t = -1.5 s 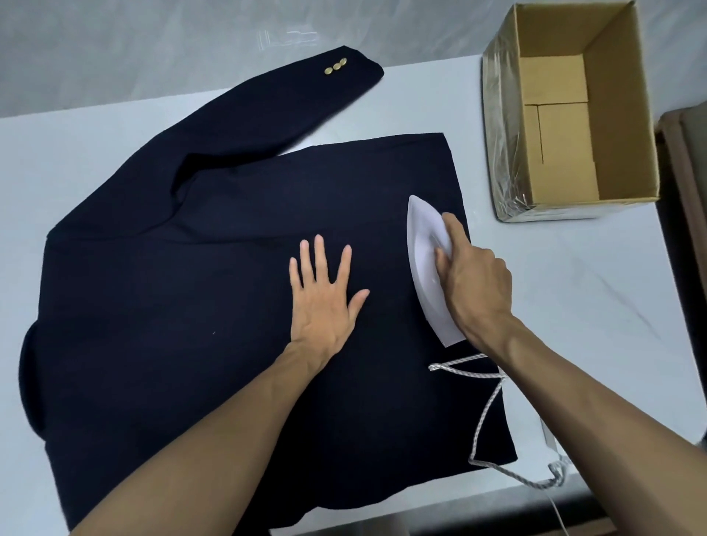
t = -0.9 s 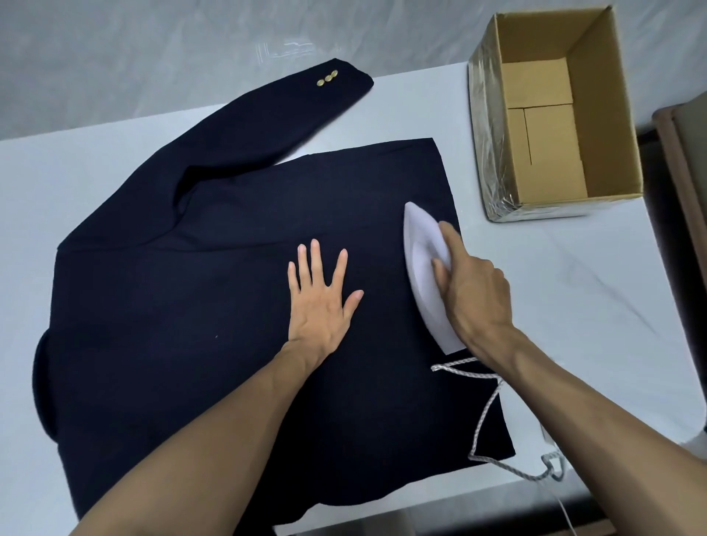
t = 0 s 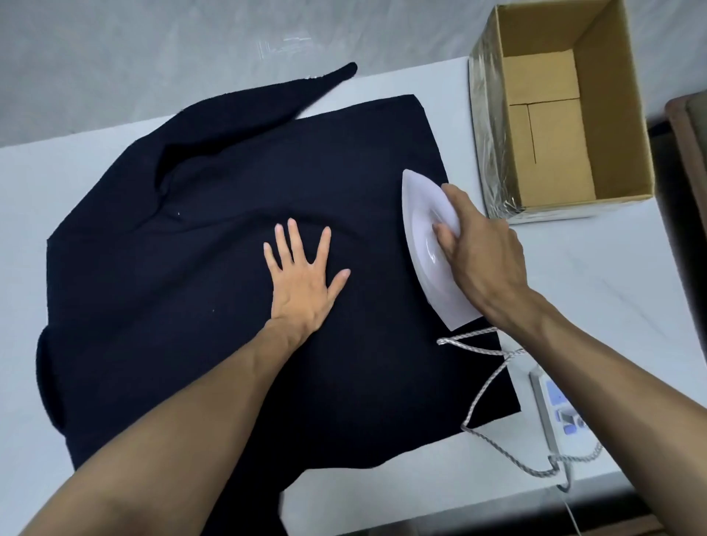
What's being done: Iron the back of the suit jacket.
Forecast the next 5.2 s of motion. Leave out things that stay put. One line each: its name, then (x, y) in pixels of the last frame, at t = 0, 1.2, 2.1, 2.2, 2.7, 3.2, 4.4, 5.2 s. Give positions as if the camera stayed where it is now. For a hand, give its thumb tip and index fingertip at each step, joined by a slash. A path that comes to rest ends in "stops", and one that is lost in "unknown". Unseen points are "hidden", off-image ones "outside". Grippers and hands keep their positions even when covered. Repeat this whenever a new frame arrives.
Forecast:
navy suit jacket: (260, 293) (258, 282) (235, 286) (234, 281) (260, 284) stops
white corded iron: (440, 250) (344, 275) (118, 408) (83, 416) (91, 413) (165, 428) (190, 434) (236, 430)
left hand: (341, 266)/(316, 229) (91, 231)/(87, 237) (55, 375)/(51, 367) (55, 373)/(44, 362) (94, 372)/(91, 341) (61, 398)/(69, 369) (156, 386)/(136, 358) (203, 387)/(187, 353)
right hand: (443, 220)/(446, 183) (336, 249)/(340, 224) (70, 426)/(130, 392) (32, 426)/(99, 404) (55, 417)/(112, 414) (144, 401)/(165, 386) (196, 410)/(175, 367) (239, 409)/(232, 364)

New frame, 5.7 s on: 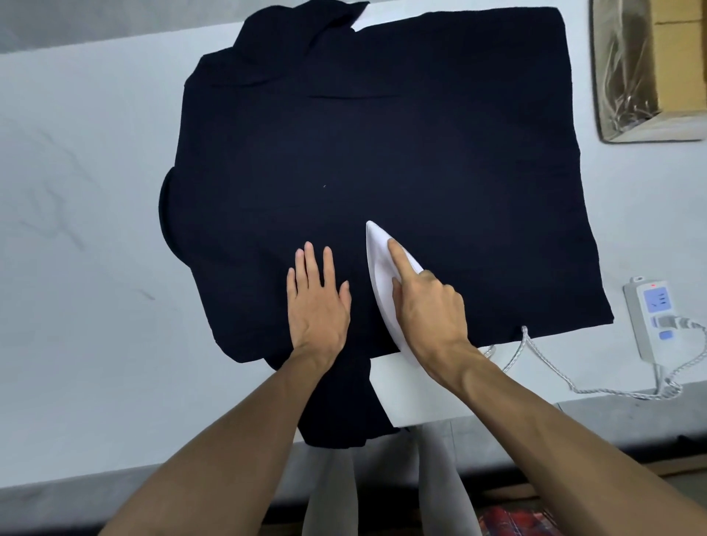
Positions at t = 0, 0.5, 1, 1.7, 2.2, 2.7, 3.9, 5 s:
white corded iron: (398, 293) (405, 295) (435, 297) (451, 297) (516, 288) (512, 300) (561, 292) (604, 275)
left hand: (340, 280)/(317, 248) (337, 282)/(318, 251) (348, 280)/(318, 247) (393, 277)/(376, 244) (417, 283)/(388, 246) (415, 281)/(388, 245) (474, 281)/(436, 242) (481, 277)/(447, 239)
right hand: (415, 286)/(400, 237) (405, 282)/(401, 238) (447, 293)/(432, 246) (456, 283)/(453, 242) (521, 272)/(521, 231) (522, 280)/(519, 241) (573, 275)/(573, 233) (622, 258)/(630, 221)

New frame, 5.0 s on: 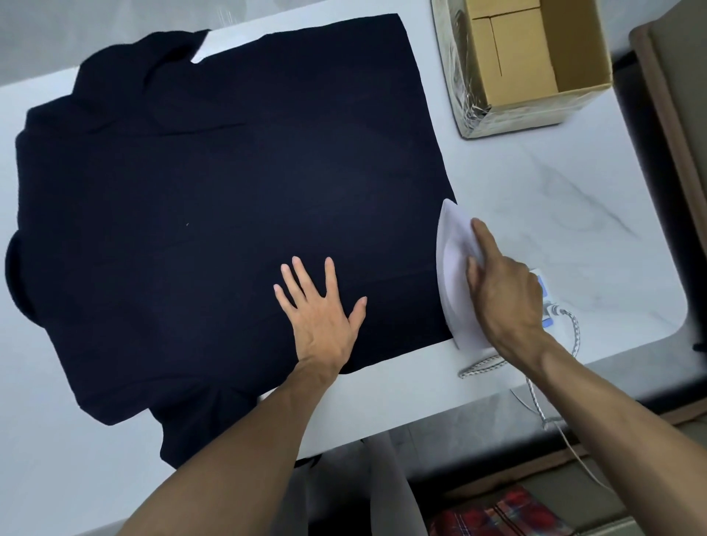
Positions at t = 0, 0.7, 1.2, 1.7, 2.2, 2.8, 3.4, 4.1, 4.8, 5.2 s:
navy suit jacket: (240, 221) (240, 221) (240, 221) (240, 221) (240, 221) (240, 221) (240, 221) (242, 219) (234, 305) (254, 303)
white corded iron: (465, 276) (460, 280) (323, 323) (289, 339) (393, 309) (437, 298) (449, 290) (426, 272) (345, 217) (346, 215)
left hand: (358, 293)/(320, 259) (356, 294)/(319, 260) (239, 310)/(213, 283) (218, 322)/(168, 297) (219, 323)/(169, 298) (220, 323)/(169, 297) (370, 328)/(363, 282) (303, 292)/(265, 247) (260, 372)/(253, 372) (195, 176)/(178, 158)
right hand: (476, 257)/(480, 219) (473, 261)/(473, 222) (316, 323)/(302, 274) (304, 336)/(276, 285) (399, 291)/(400, 250) (455, 282)/(467, 248) (466, 271)/(479, 230) (426, 245)/(435, 199) (324, 179)/(328, 167) (340, 185)/(352, 178)

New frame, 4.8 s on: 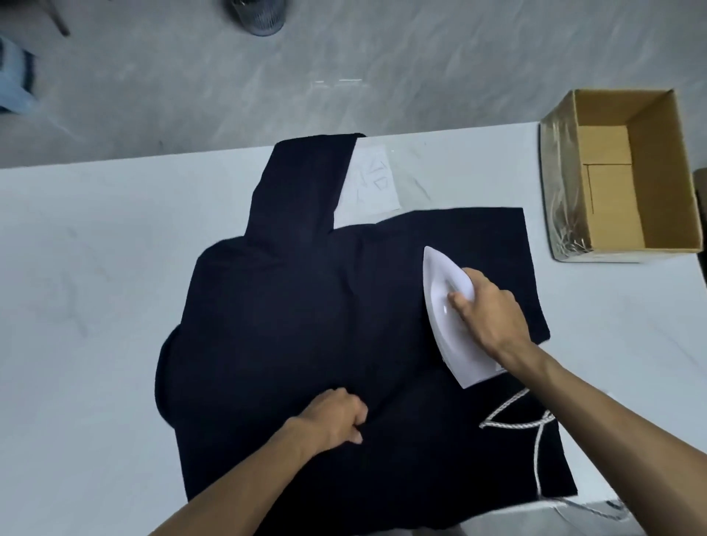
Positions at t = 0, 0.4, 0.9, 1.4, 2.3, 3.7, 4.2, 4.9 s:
navy suit jacket: (342, 370) (358, 374) (353, 361) (328, 350) (350, 349) (366, 382) (354, 373) (354, 373)
white corded iron: (458, 318) (454, 313) (471, 332) (471, 332) (471, 332) (450, 271) (351, 248) (265, 257)
left hand: (356, 438)/(351, 437) (332, 254)/(319, 237) (289, 216)/(251, 205) (255, 195)/(265, 193) (341, 256)/(336, 233) (355, 315)/(371, 297) (249, 287)/(223, 273) (230, 293)/(197, 283)
right hand: (454, 289)/(454, 277) (460, 292)/(468, 286) (386, 197)/(399, 182) (314, 134)/(305, 134) (435, 201)/(439, 197) (461, 267)/(460, 251) (335, 241)/(354, 231) (236, 254)/(240, 233)

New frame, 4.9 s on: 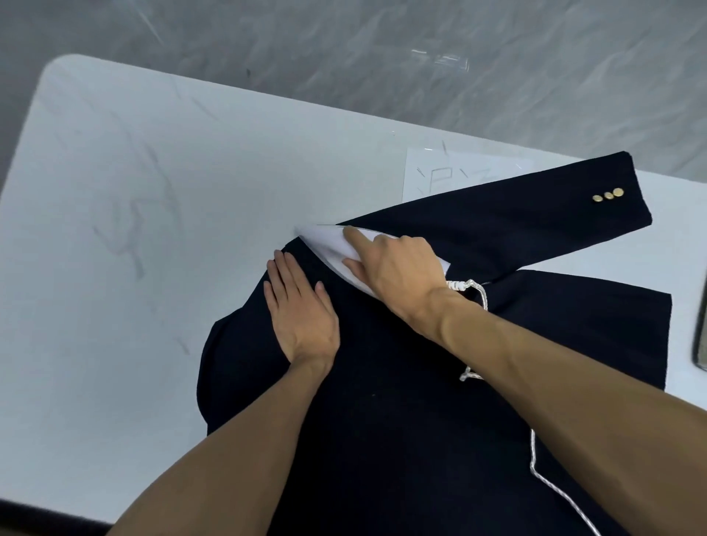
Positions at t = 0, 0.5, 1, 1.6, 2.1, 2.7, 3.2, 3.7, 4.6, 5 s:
white corded iron: (370, 261) (363, 262) (390, 250) (387, 253) (422, 240) (431, 252) (489, 223) (493, 230) (526, 220) (511, 227)
left hand: (310, 284)/(277, 261) (309, 284)/(276, 262) (309, 284)/(276, 263) (311, 286)/(277, 263) (310, 285)/(277, 263) (361, 256)/(324, 236) (379, 251)/(329, 234) (375, 252)/(329, 235) (434, 236)/(405, 212) (435, 237)/(405, 213)
right hand: (345, 252)/(352, 226) (341, 249)/(349, 229) (374, 226)/(385, 212) (364, 256)/(360, 225) (411, 225)/(414, 202) (416, 235)/(416, 211) (483, 197)/(491, 184) (490, 210)/(496, 190) (529, 193)/(517, 159) (507, 209)/(493, 173)

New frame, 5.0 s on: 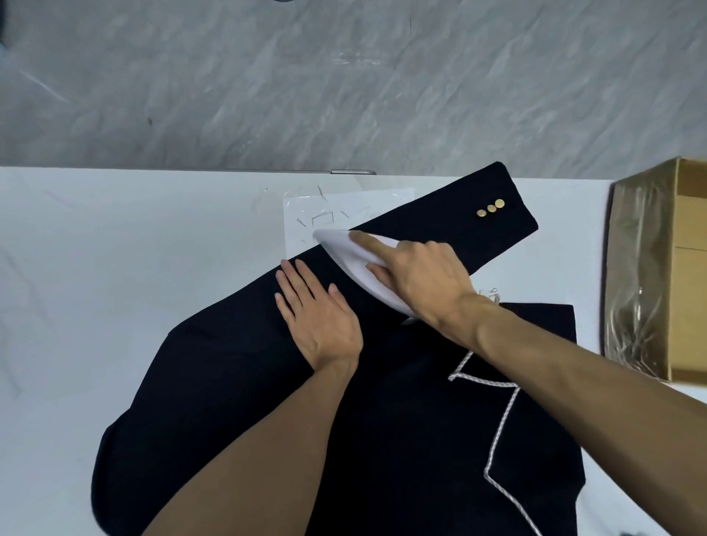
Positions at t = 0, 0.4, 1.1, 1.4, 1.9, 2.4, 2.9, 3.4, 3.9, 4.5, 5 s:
white corded iron: (387, 271) (453, 238) (418, 260) (461, 239) (430, 257) (405, 268) (466, 241) (522, 276) (524, 302) (522, 305) (499, 316)
left hand: (323, 288)/(289, 268) (334, 283)/(289, 270) (333, 282)/(290, 268) (336, 282)/(290, 268) (336, 283)/(304, 260) (331, 286)/(303, 261) (348, 281)/(305, 260) (365, 294)/(339, 260) (409, 268)/(383, 231) (409, 268)/(383, 232) (400, 268)/(378, 234)
right hand: (373, 257)/(352, 222) (449, 209)/(441, 174) (412, 237)/(400, 201) (458, 213)/(452, 178) (429, 233)/(418, 197) (395, 254)/(381, 217) (461, 212)/(454, 178) (533, 236)/(541, 198) (525, 272)/(521, 229) (529, 280)/(533, 243) (503, 297)/(495, 256)

